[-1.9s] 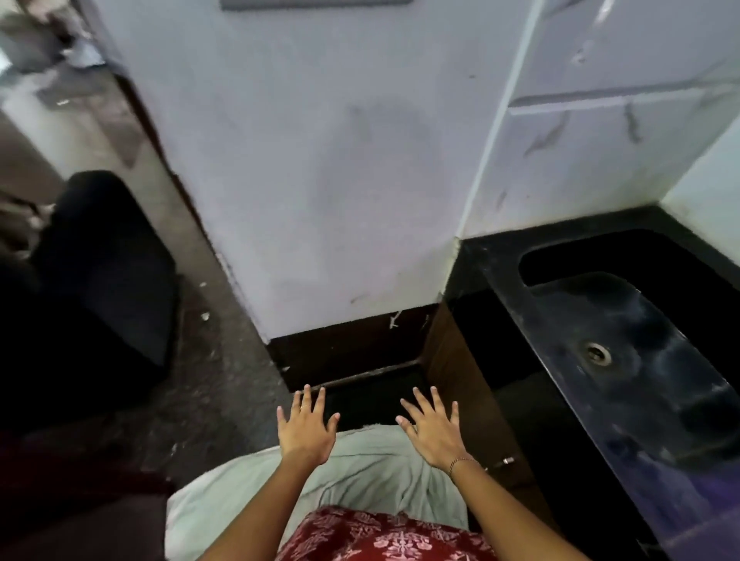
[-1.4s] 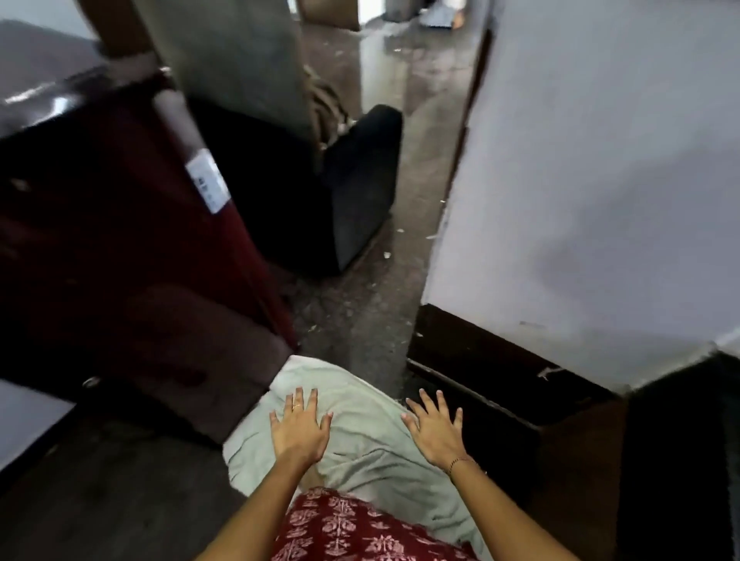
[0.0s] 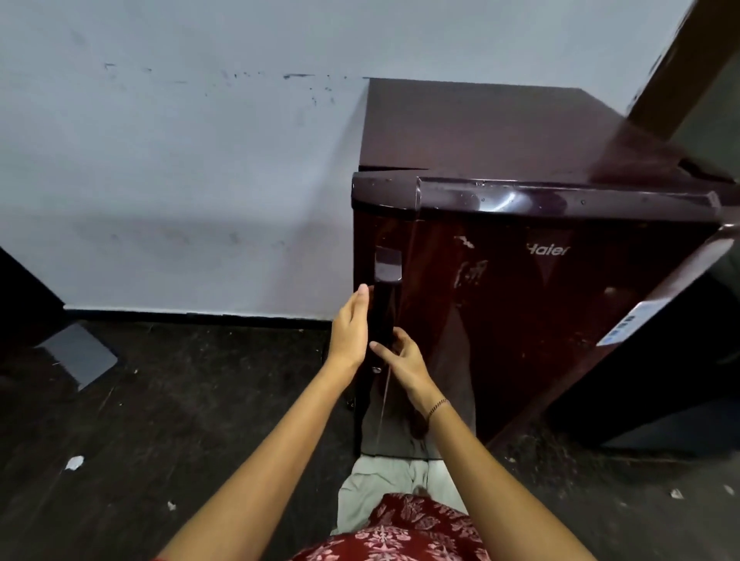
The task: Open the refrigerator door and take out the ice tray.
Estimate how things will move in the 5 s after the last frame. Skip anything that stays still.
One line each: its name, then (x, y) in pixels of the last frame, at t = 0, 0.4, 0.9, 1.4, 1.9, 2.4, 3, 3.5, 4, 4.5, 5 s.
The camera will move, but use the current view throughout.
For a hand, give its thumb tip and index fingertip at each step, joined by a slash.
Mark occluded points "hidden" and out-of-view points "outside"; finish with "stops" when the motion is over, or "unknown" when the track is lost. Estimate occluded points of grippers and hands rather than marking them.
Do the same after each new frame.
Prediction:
maroon refrigerator door: (509, 301) (511, 290) (514, 297) (519, 332) (605, 444) outside outside outside (686, 425) stops
left hand: (366, 282)/(373, 287) (391, 253)/(407, 294) (394, 271)/(412, 311) (429, 335)/(364, 292) (516, 485)/(436, 404) outside outside outside outside (607, 519)/(562, 445) (462, 375)/(439, 336)
right hand: (375, 344)/(385, 327) (358, 330)/(365, 337) (363, 349)/(366, 340) (382, 400)/(390, 409) (523, 543)/(569, 475) outside outside outside outside (641, 544)/(630, 498) (490, 380)/(491, 370)

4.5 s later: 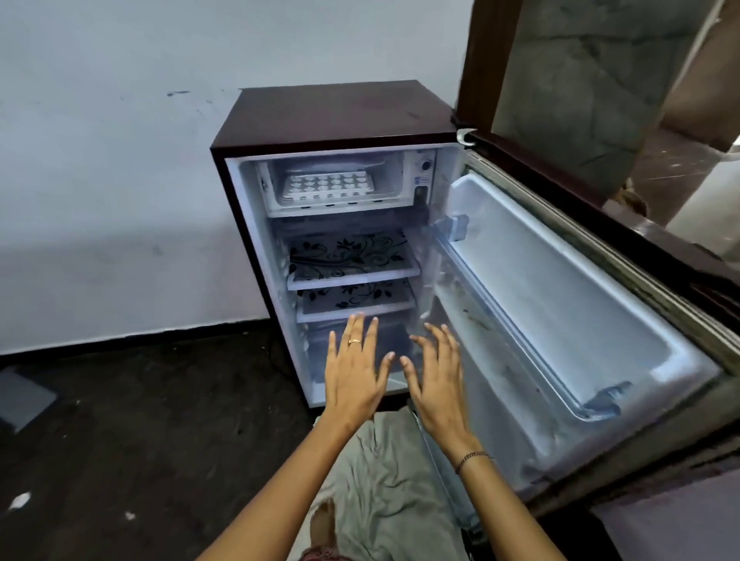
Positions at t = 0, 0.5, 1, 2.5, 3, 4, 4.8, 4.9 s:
white plastic ice tray: (327, 185) (327, 185) (327, 185) (342, 196) (330, 234) (382, 358) outside outside
left hand: (391, 349)/(373, 318) (311, 291)/(301, 272) (320, 221)/(307, 208) (319, 197)/(290, 184) (298, 237)/(273, 216) (331, 332)/(330, 309) (457, 538)/(461, 506) outside/(497, 555)
right hand: (405, 354)/(413, 338) (334, 292)/(345, 291) (343, 225)/(353, 221) (373, 182)/(383, 183) (372, 220)/(382, 216) (439, 371)/(451, 377) outside outside

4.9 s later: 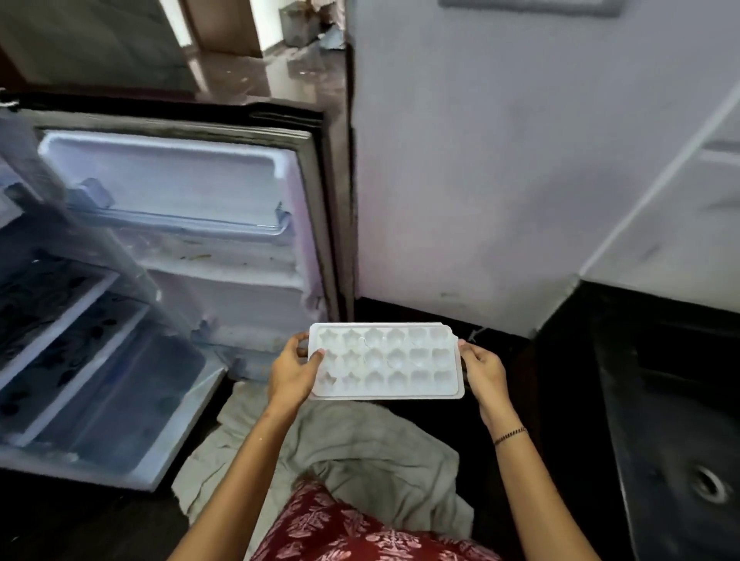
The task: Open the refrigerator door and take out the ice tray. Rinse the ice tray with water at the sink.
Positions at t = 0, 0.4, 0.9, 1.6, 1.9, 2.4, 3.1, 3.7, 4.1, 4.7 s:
white plastic ice tray: (385, 361) (498, 342) (611, 324) outside outside outside outside outside outside outside
left hand: (321, 349)/(312, 336) (433, 315)/(425, 302) (555, 283)/(556, 273) (706, 336)/(733, 326) outside outside outside outside outside outside
right hand: (462, 340)/(451, 342) (568, 359)/(568, 353) (696, 395)/(701, 390) outside outside outside outside outside outside outside

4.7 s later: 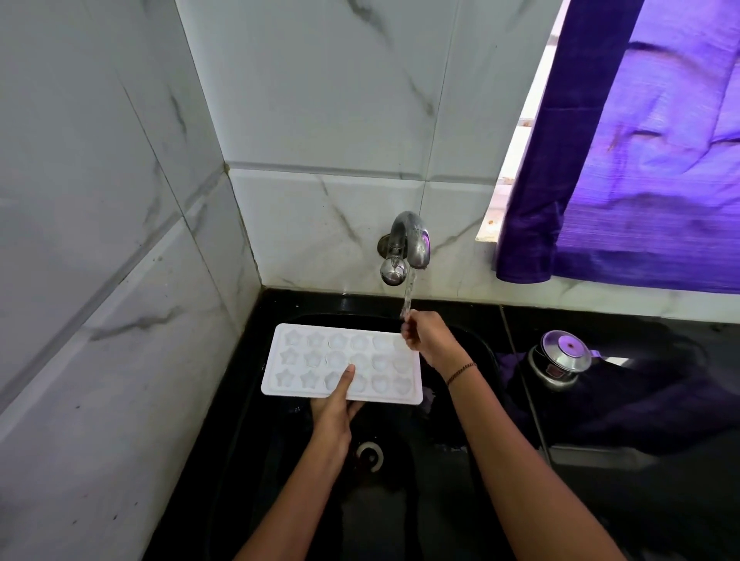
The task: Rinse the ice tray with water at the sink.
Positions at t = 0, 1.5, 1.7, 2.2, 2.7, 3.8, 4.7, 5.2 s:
white plastic ice tray: (343, 363) (337, 330) (343, 324) (341, 326) (343, 315) (356, 328) (355, 355) (358, 341)
left hand: (356, 367)/(335, 358) (347, 331)/(335, 331) (351, 327)/(341, 325) (352, 327)/(342, 327) (354, 315)/(342, 315) (371, 341)/(352, 338) (368, 357)/(351, 350) (372, 341)/(356, 337)
right hand: (412, 320)/(403, 322) (386, 355)/(395, 330) (381, 357)/(397, 324) (390, 354)/(399, 323) (405, 350)/(405, 330) (399, 368)/(401, 342) (389, 352)/(396, 345) (386, 352)/(403, 329)

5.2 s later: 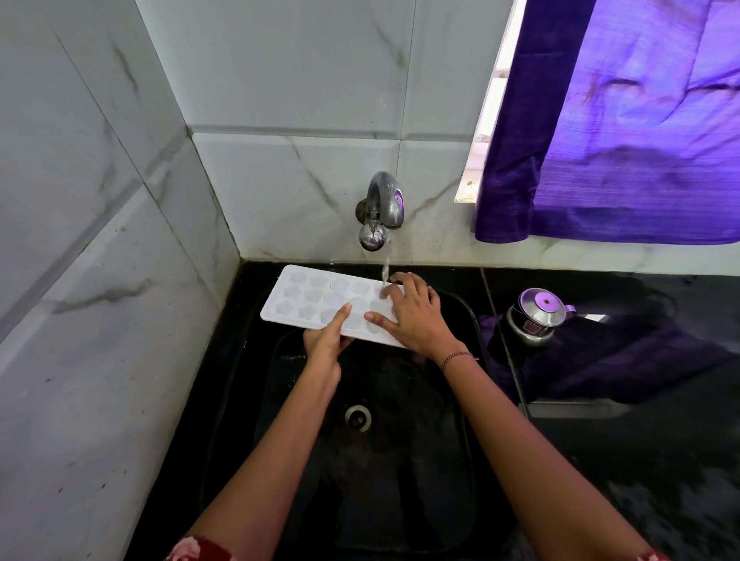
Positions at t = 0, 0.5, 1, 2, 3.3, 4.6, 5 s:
white plastic ice tray: (338, 307) (352, 289) (351, 290) (338, 283) (349, 307) (352, 307) (364, 307)
left hand: (352, 305)/(336, 303) (334, 291)/(341, 298) (330, 300)/(322, 298) (321, 296)/(310, 295) (340, 305)/(323, 299) (347, 325)/(349, 320) (346, 317)/(350, 316)
right hand: (366, 315)/(382, 293) (403, 316)/(393, 289) (404, 304)/(393, 278) (389, 311)/(384, 293) (379, 326)/(387, 302) (378, 311)/(379, 300) (380, 316)/(387, 299)

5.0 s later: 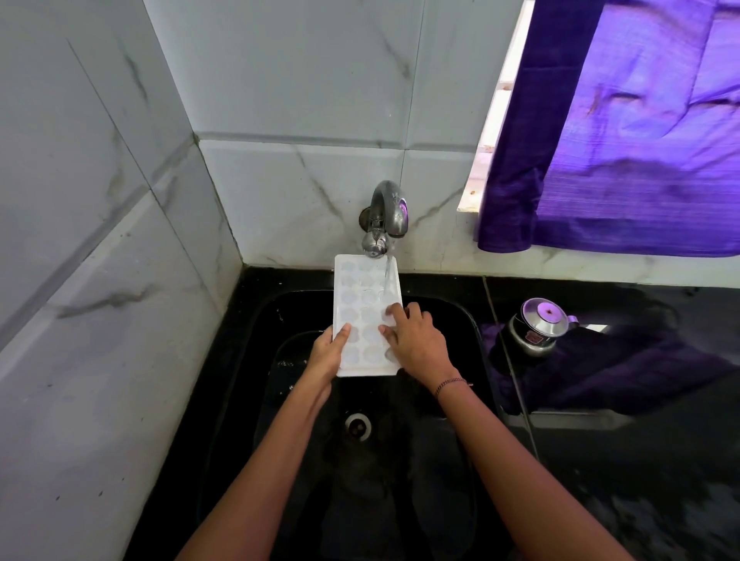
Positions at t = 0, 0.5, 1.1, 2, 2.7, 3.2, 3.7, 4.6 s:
white plastic ice tray: (367, 315) (392, 310) (391, 314) (398, 313) (374, 340) (350, 347) (361, 342) (377, 338)
left hand: (349, 325)/(352, 323) (365, 308)/(375, 319) (355, 307)/(367, 319) (361, 311)/(374, 317) (355, 347)/(351, 320) (334, 352)/(328, 343) (342, 346)/(342, 343) (357, 341)/(358, 339)
right hand: (383, 324)/(389, 307) (387, 321)/(393, 308) (377, 320)/(388, 309) (362, 340)/(372, 304) (382, 400)/(368, 375) (377, 348)/(377, 334) (379, 333)/(387, 326) (379, 326)/(382, 318)

